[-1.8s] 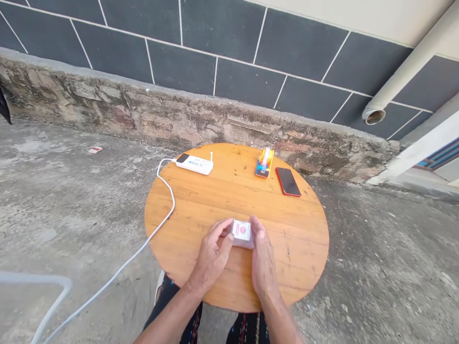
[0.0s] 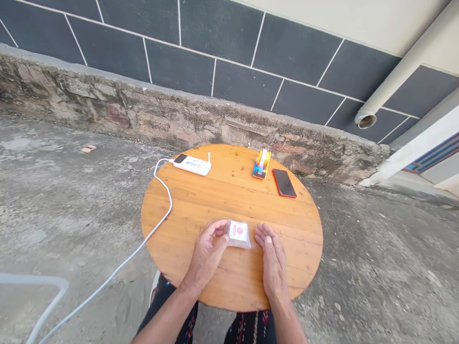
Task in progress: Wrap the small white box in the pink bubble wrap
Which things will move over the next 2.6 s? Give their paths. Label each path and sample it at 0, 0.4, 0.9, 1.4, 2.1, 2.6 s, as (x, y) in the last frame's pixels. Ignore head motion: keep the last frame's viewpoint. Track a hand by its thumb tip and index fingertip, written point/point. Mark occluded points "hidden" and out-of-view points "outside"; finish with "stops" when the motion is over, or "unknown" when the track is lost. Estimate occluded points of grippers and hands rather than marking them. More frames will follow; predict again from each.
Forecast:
left hand: (228, 235)/(227, 222) (229, 235)/(230, 222) (228, 234)/(230, 222) (229, 234)/(231, 223) (229, 234)/(232, 223) (229, 245)/(235, 222)
right hand: (269, 237)/(263, 226) (266, 238)/(262, 227) (258, 239)/(255, 230) (252, 232)/(249, 227) (243, 220)/(240, 224) (245, 209)/(244, 214)

